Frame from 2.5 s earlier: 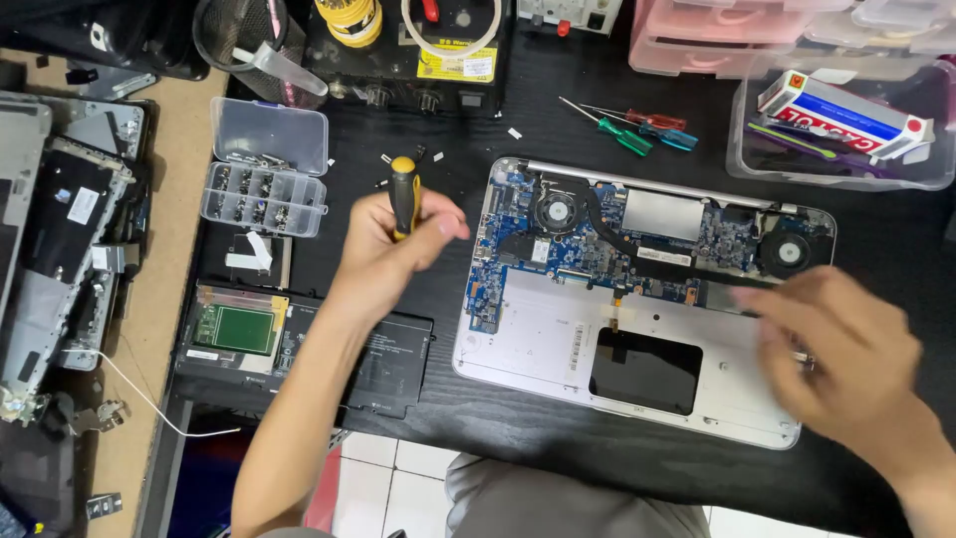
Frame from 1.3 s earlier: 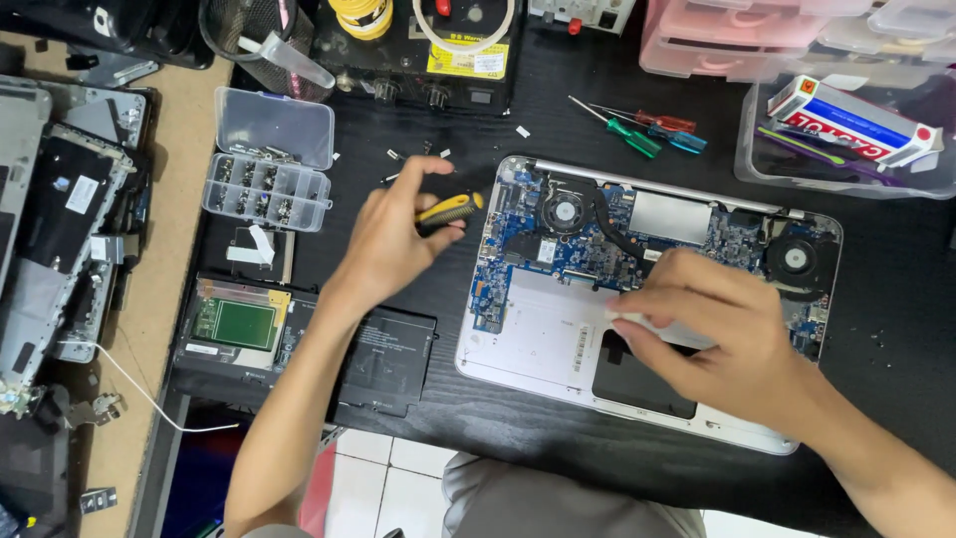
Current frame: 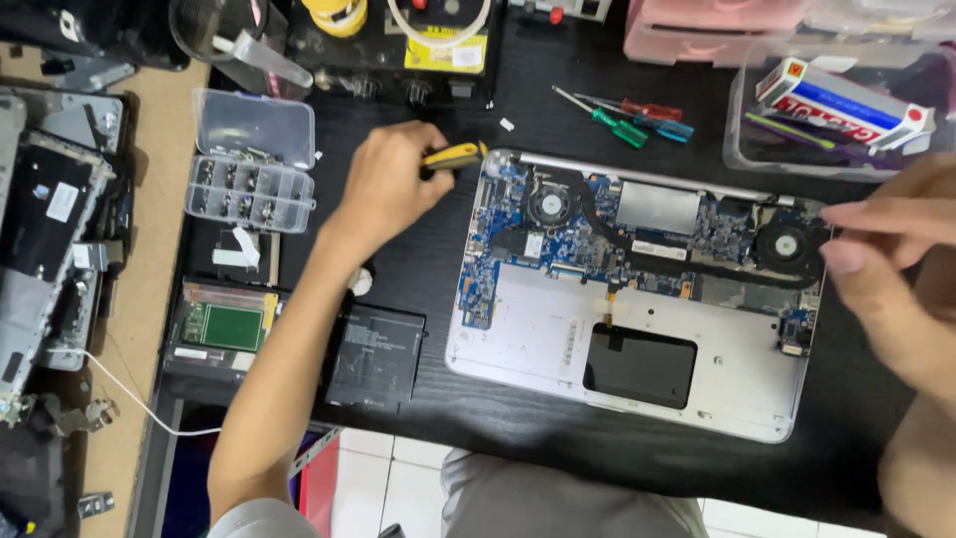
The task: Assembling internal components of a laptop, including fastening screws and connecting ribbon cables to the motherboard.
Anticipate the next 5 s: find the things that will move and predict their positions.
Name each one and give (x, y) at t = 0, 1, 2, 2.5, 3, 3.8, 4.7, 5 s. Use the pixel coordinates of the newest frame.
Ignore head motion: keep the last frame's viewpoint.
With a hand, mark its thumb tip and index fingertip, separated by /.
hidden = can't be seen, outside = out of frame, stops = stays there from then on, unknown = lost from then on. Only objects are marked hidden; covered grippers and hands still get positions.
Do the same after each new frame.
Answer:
yellow and black screwdriver: (451, 157) (377, 266) (508, 296) (455, 199) (445, 202) (455, 202) (729, 450) (752, 476)
left hand: (439, 174)/(440, 154) (401, 273)/(412, 263) (535, 302)/(531, 285) (448, 203)/(467, 181) (441, 217)/(454, 184) (457, 223)/(460, 187) (740, 474)/(727, 429) (761, 496)/(756, 458)
right hand: (826, 241)/(828, 210) (900, 301)/(890, 283) (934, 371)/(940, 353) (879, 339)/(876, 313) (819, 331)/(814, 326) outside (875, 495)/(899, 456) (873, 487)/(888, 434)

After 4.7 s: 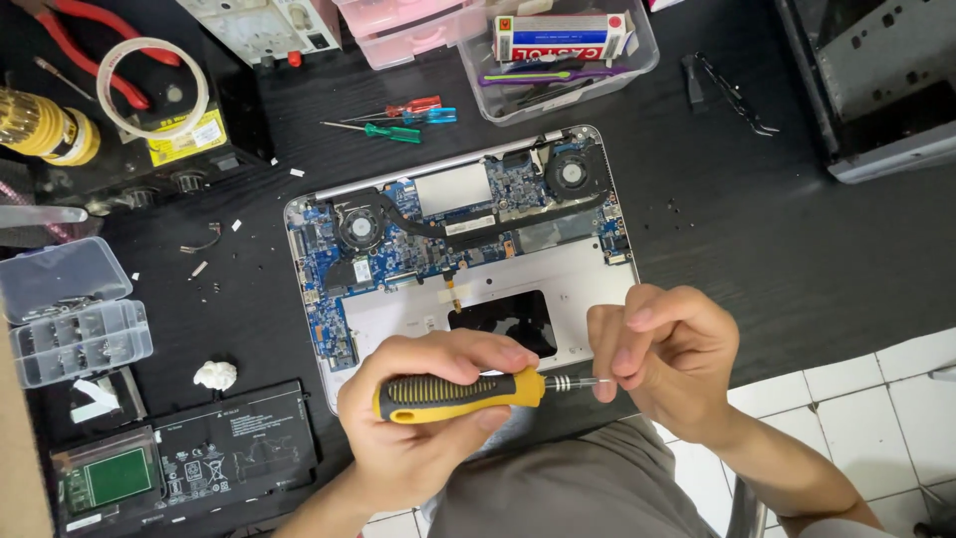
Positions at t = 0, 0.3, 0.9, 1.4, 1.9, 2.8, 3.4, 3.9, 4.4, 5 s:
yellow and black screwdriver: (478, 393) (499, 408) (516, 420) (515, 425) (516, 423) (508, 396) (435, 147) (499, 90) (547, 96) (557, 101)
tiny black screw: (612, 380) (619, 372) (630, 362) (625, 362) (621, 361) (608, 338) hidden hidden hidden hidden
left hand: (501, 409)/(464, 376) (526, 420)/(484, 393) (556, 423)/(507, 409) (546, 426)/(506, 411) (550, 420)/(507, 406) (541, 399)/(506, 380) (441, 167)/(426, 134) (513, 86)/(489, 55) (573, 111)/(556, 74) (580, 117)/(568, 84)
right hand: (630, 371)/(634, 328) (632, 364)/(630, 311) (630, 361)/(641, 306) (643, 342)/(665, 313) (634, 340)/(656, 319) (609, 327)/(646, 290) (617, 128)/(604, 114) (592, 168)/(577, 137) (593, 175)/(579, 143) (590, 179)/(578, 146)

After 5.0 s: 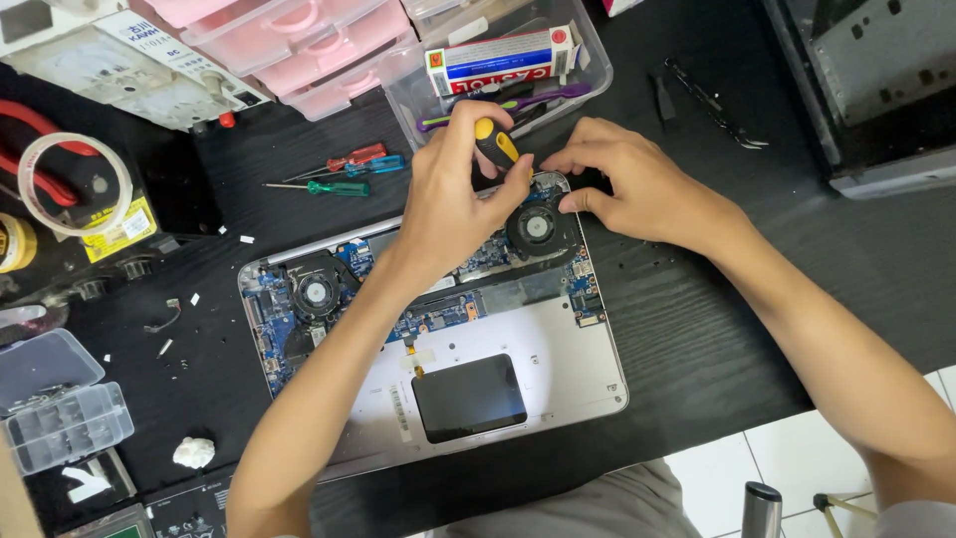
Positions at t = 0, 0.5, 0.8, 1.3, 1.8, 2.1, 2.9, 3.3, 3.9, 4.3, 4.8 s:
yellow and black screwdriver: (500, 146) (505, 148) (508, 149) (509, 152) (522, 156) (525, 156) (534, 158) (537, 157) (528, 157) (517, 146) (518, 153)
left hand: (529, 160)/(509, 128) (535, 163)/(516, 133) (534, 162)/(519, 135) (536, 164)/(522, 136) (542, 165)/(535, 139) (544, 163)/(539, 138) (552, 166)/(546, 140) (550, 171)/(549, 141) (564, 176)/(544, 146) (543, 166)/(532, 135) (530, 177)/(529, 138)
right hand: (561, 208)/(545, 173) (561, 206)/(546, 175) (559, 209)/(544, 175) (549, 188)/(541, 176) (549, 182)/(541, 174) (549, 181)/(538, 175) (551, 183)/(539, 179) (551, 187)/(537, 181) (547, 185)/(547, 183) (546, 187)/(536, 178) (529, 183)/(517, 126)

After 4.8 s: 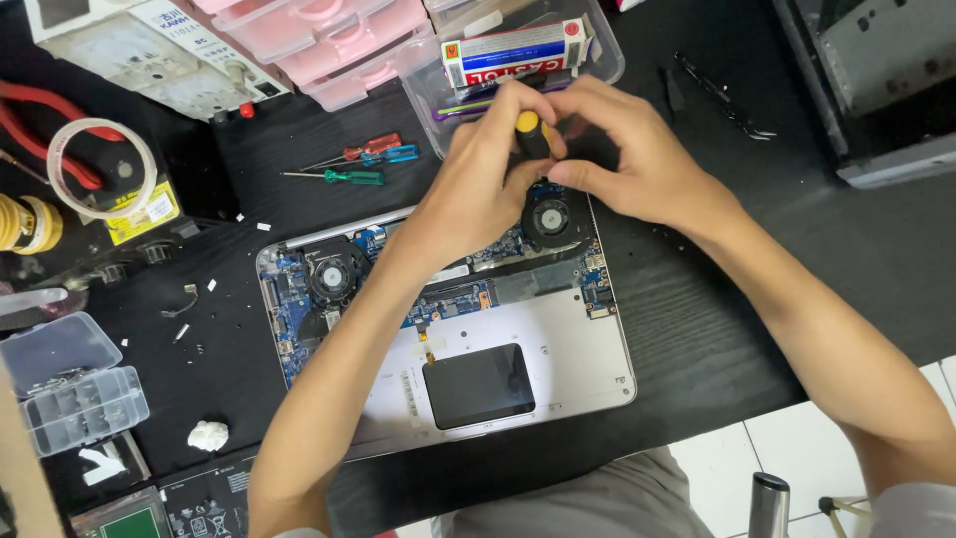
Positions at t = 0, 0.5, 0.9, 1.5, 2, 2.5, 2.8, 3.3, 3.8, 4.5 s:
yellow and black screwdriver: (533, 139) (556, 133) (566, 129) (589, 130) (574, 128) (576, 133) (572, 137) (576, 131) (569, 130) (557, 139)
left hand: (544, 163)/(545, 123) (547, 173)/(568, 111) (582, 151)/(583, 105) (574, 144)/(611, 114) (568, 153)/(600, 114) (576, 158)/(614, 111) (600, 147)/(605, 127) (593, 142)/(582, 133) (593, 144)/(583, 130) (569, 142)/(575, 131)
right hand: (544, 169)/(532, 114) (552, 153)/(561, 53) (544, 167)/(560, 54) (560, 161)/(563, 55) (560, 155)/(560, 58) (571, 162)/(570, 44) (544, 177)/(564, 42) (542, 173)/(560, 56) (537, 171)/(561, 47) (567, 162)/(557, 44)

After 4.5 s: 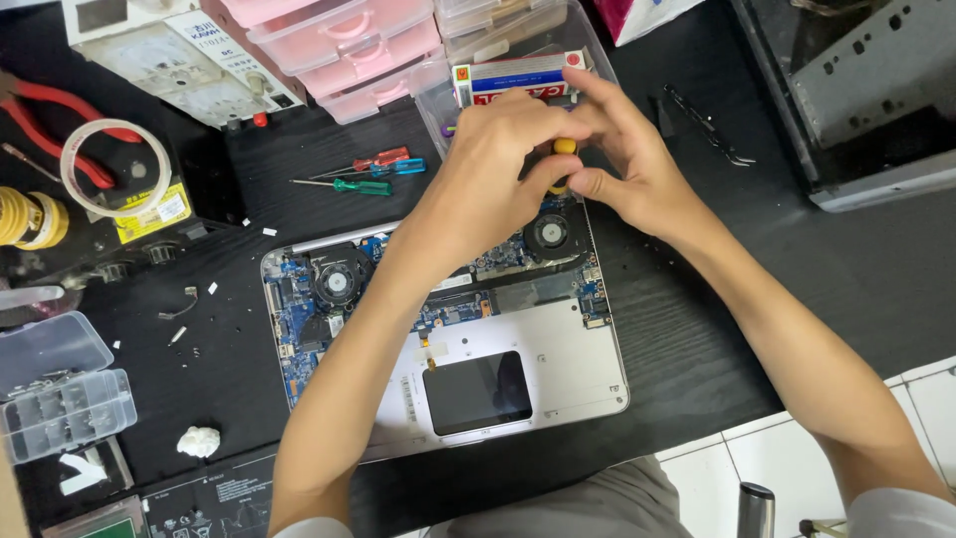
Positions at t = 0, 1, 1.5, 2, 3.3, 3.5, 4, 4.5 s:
left hand: (574, 158)/(581, 148) (585, 172)/(572, 163) (595, 165)/(557, 152) (593, 164)/(562, 143) (590, 159)/(565, 154) (584, 155)/(557, 154) (588, 172)/(608, 141) (559, 177)/(584, 163)
right hand: (572, 176)/(564, 70) (560, 179)/(563, 72) (555, 176)/(554, 83) (564, 165)/(561, 84) (570, 184)/(564, 71) (566, 168)/(562, 71) (577, 186)/(566, 74) (571, 187)/(567, 94)

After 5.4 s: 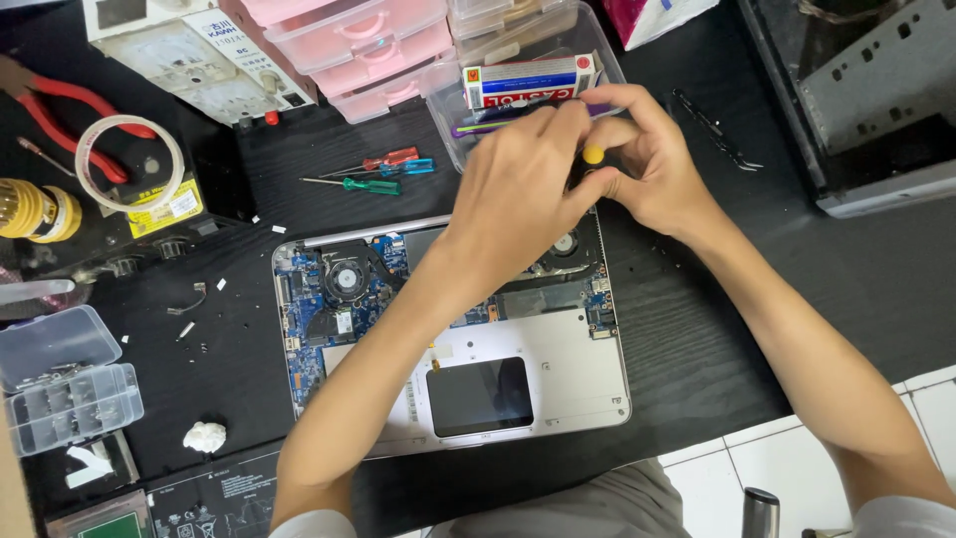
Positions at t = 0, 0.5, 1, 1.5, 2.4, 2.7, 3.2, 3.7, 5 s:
yellow and black screwdriver: (590, 157) (601, 157) (603, 159) (604, 158) (219, 213) (257, 306) (271, 309) stops
left hand: (606, 172)/(575, 143) (613, 177)/(589, 162) (614, 179)/(593, 160) (613, 176)/(596, 158) (159, 166)/(226, 181) (294, 292)/(284, 293) (303, 296)/(289, 295) (301, 296)/(277, 286) (299, 301)/(276, 290)
right hand: (593, 182)/(585, 99) (585, 180)/(588, 114) (586, 182)/(593, 119) (583, 171)/(594, 119) (728, 209)/(723, 197) (707, 266)/(698, 256) (663, 259)/(664, 241) (668, 240)/(665, 240) (714, 214)/(707, 212)

